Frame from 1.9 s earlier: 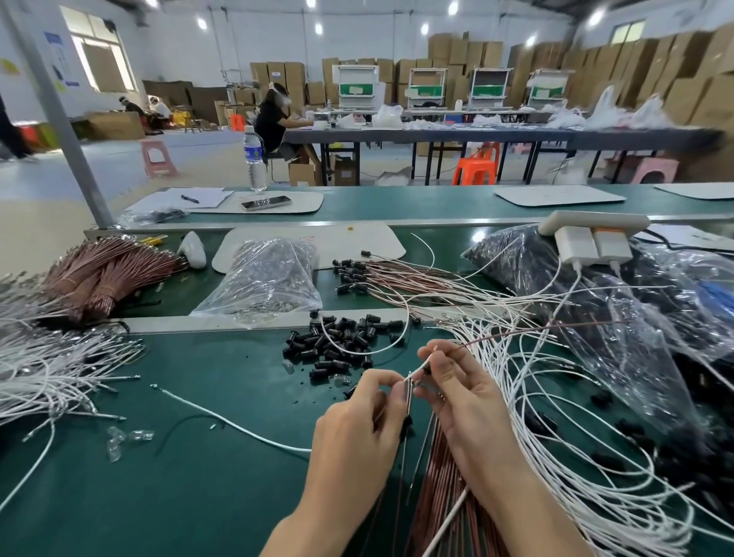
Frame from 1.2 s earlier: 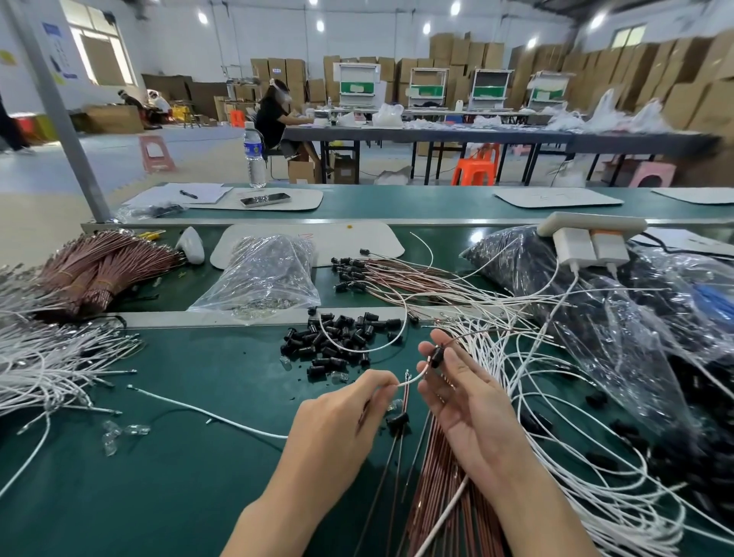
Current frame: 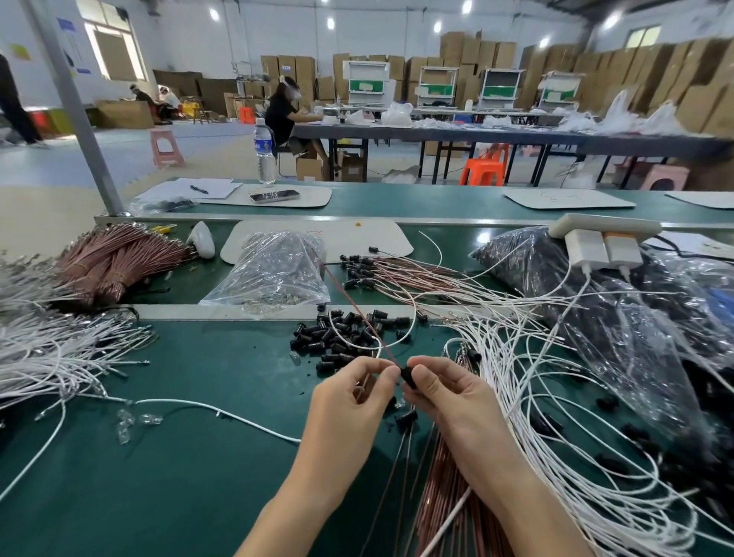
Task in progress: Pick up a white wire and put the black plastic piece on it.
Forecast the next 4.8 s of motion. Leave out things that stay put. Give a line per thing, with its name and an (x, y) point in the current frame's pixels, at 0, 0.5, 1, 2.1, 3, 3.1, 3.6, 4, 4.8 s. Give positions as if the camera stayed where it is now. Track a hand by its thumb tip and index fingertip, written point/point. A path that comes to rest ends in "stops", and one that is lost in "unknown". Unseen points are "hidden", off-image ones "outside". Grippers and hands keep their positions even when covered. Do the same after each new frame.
white wire: (287, 438) (285, 439) (287, 435) (282, 415) stops
black plastic socket: (408, 377) (399, 381) (446, 357) (430, 360) (425, 360) (422, 361) (420, 364) (421, 371) (426, 369)
copper wire: (357, 309) (338, 310) (457, 330) (442, 319) (449, 334) (449, 334) (443, 345) (452, 355) (479, 362)
left hand: (396, 368)/(402, 377) (388, 375)/(388, 394) (390, 378)/(390, 344) (402, 392)/(404, 391) (403, 384)/(386, 400) (406, 385)/(386, 401) (409, 383)/(400, 393) (405, 389)/(395, 395) (412, 389)/(403, 390)
right hand: (415, 367)/(405, 357) (401, 376)/(395, 354) (450, 356)/(438, 344) (433, 363)/(425, 340) (430, 363)/(417, 346) (429, 365)/(416, 347) (427, 369)/(409, 353) (422, 368)/(406, 357) (426, 375)/(407, 349)

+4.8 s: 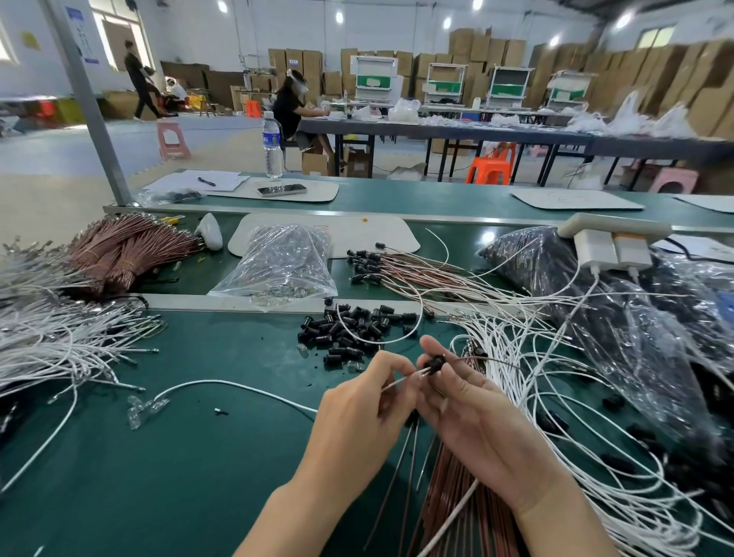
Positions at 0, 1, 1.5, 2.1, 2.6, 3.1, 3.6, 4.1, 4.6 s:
white wire: (294, 404) (294, 398) (398, 374) (416, 363) (412, 369) (455, 340) (468, 330) (484, 300) (487, 277)
black plastic socket: (435, 364) (429, 368) (448, 355) (461, 348) (437, 357) (438, 356) (448, 352) (442, 354) (434, 358)
copper wire: (487, 358) (488, 341) (489, 334) (513, 338) (494, 337) (497, 338) (507, 334) stops
left hand: (421, 383)/(412, 384) (418, 384)/(418, 377) (404, 378)/(401, 370) (399, 376)/(400, 378) (400, 375)/(400, 377) (409, 382)/(407, 377) (400, 377)/(406, 371) (394, 371)/(403, 349) (396, 365)/(399, 354)
right hand: (435, 370)/(415, 344) (428, 369)/(406, 348) (448, 357)/(430, 333) (459, 354)/(440, 334) (434, 363)/(416, 348) (436, 362)/(416, 345) (444, 358)/(427, 340) (439, 360)/(421, 339) (431, 363)/(412, 341)

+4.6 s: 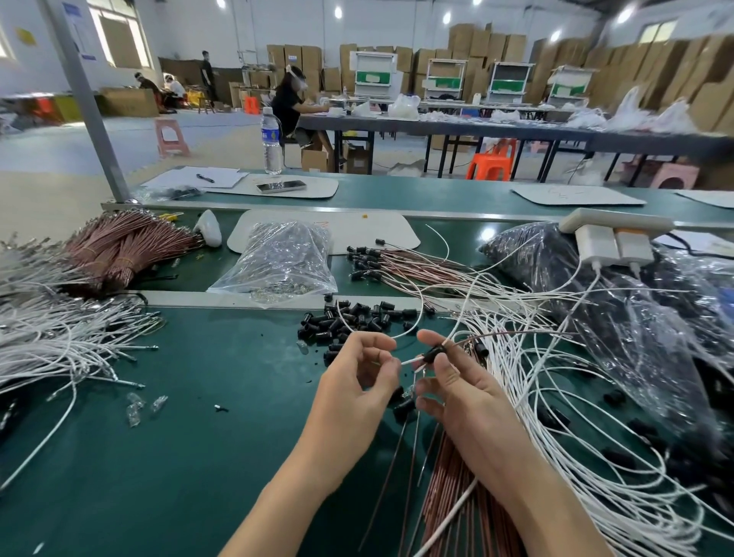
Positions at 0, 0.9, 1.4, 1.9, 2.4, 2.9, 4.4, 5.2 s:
white wire: (487, 272) (490, 269) (492, 268) (490, 270) (492, 269) (492, 270) (467, 284) (466, 284)
copper wire: (505, 333) (500, 337) (492, 332) (492, 332) (493, 331) (493, 332) (467, 329) (463, 330)
left hand: (396, 361)/(399, 350) (404, 365)/(408, 369) (401, 364)/(407, 366) (407, 369)/(412, 377) (406, 366)/(415, 375) (407, 370)/(411, 380) (250, 365)/(235, 351) (303, 379)/(319, 369)
right hand: (431, 359)/(412, 337) (427, 362)/(409, 338) (416, 369)/(419, 339) (424, 363)/(421, 344) (417, 367)/(422, 339) (412, 373)/(417, 340) (416, 370)/(404, 368) (411, 367)/(398, 367)

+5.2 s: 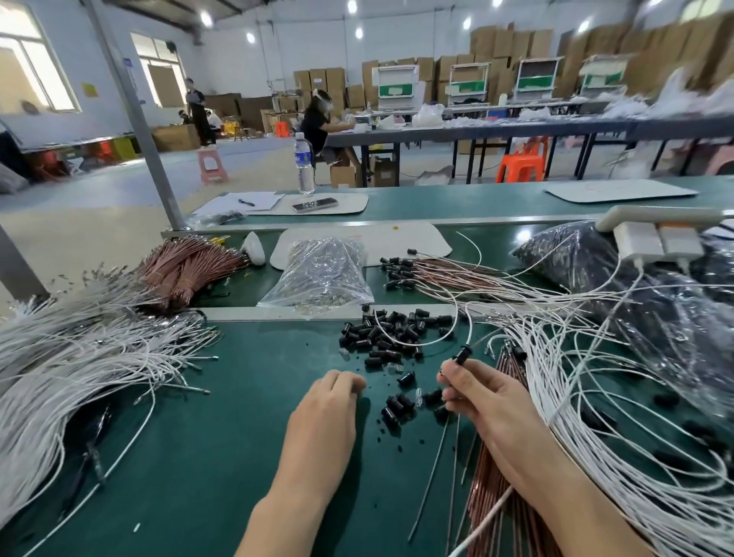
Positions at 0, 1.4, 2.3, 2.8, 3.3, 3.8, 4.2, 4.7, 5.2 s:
white wire: (499, 289) (494, 270) (496, 292) (495, 293) (491, 291) (492, 302) (498, 303) (501, 301) (482, 294)
small clear plastic insert: hidden (437, 359) (440, 362) (444, 360) (443, 360) (445, 362) (446, 362) stops
left hand: (349, 384)/(363, 375) (437, 366)/(429, 345) (443, 369)/(439, 355) (443, 370)/(443, 360) (443, 371)/(446, 356) (441, 374)/(442, 357) (441, 376)/(446, 357) (444, 377)/(445, 344) (448, 376)/(449, 348)
right hand: (450, 370)/(438, 370) (447, 351)/(440, 361) (448, 357)/(445, 362) (451, 355)/(442, 360) (448, 355)/(431, 357) (450, 353)/(432, 363) (450, 351)/(423, 362) (453, 351)/(435, 357) (452, 351)/(432, 356)

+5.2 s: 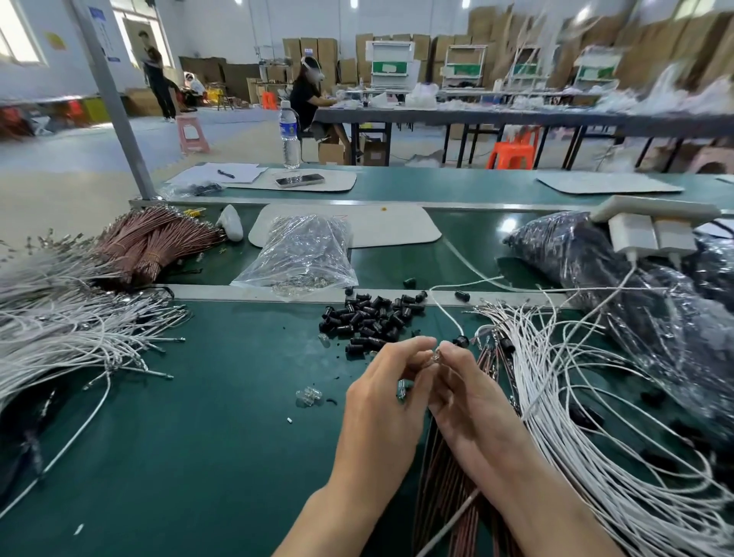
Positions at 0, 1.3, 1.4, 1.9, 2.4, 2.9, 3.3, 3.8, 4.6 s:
white wire: (473, 283) (472, 284) (472, 283) (470, 286) (464, 286) (467, 286) (467, 285) (476, 286) (498, 325)
black plastic socket: (460, 342) (452, 346) (450, 345) (444, 341) (434, 348) (431, 356) (421, 367) (403, 368) (355, 352)
copper wire: hidden (480, 334) (478, 330) (472, 329) (459, 321) (468, 335) (475, 344) (500, 351) (498, 355)
small clear plastic insert: (436, 356) (425, 363) (425, 362) (421, 360) (424, 362) (418, 364) (410, 372) hidden hidden
left hand: (431, 370)/(434, 340) (431, 372)/(428, 367) (432, 373)/(428, 369) (425, 371)/(419, 369) (428, 374)/(419, 376) (420, 372)/(416, 363) (412, 378)/(411, 367) (425, 370)/(417, 353) (371, 342)/(385, 339)
right hand: (437, 342)/(415, 348) (430, 354)/(412, 363) (431, 353)/(411, 360) (430, 349)/(403, 362) (440, 342)/(427, 355) (443, 341)/(424, 354) (433, 349)/(419, 367) (419, 366)/(423, 360) (441, 352)/(432, 343)

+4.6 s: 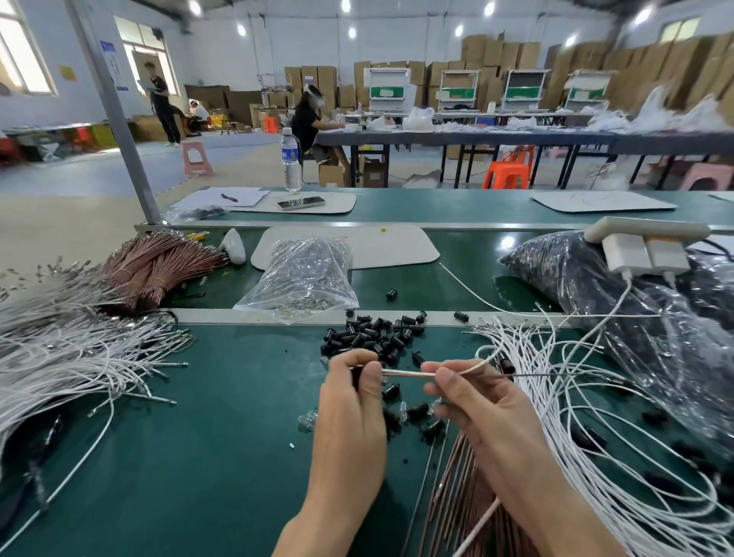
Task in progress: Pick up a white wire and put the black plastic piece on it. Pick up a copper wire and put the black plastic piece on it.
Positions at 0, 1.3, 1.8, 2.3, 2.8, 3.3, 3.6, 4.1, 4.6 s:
white wire: (498, 345) (493, 292) stops
black plastic socket: (358, 374) (394, 276) stops
copper wire: (499, 374) (449, 276) stops
clear bag of plastic inserts: (302, 276) (305, 269) (305, 277) (302, 276) (316, 272) (303, 277) stops
handful of clear plastic inserts: hidden hidden hidden hidden (307, 293) (339, 352) (353, 373) (383, 416) (347, 411)
left hand: (374, 364)/(387, 362) (325, 281)/(311, 297) (343, 300)/(323, 293) (327, 299)/(309, 296) (305, 280)/(313, 274) (346, 347)/(334, 359) (359, 374)/(345, 377) (375, 357)/(357, 368) (425, 453)/(415, 451)
right hand: (442, 374)/(434, 365) (438, 291)/(426, 284) (437, 294)/(425, 287) (438, 298)/(426, 291) (438, 298)/(425, 292) (462, 323)/(448, 317) (512, 411)/(496, 394) (515, 441)/(498, 417) (518, 443)/(496, 424)

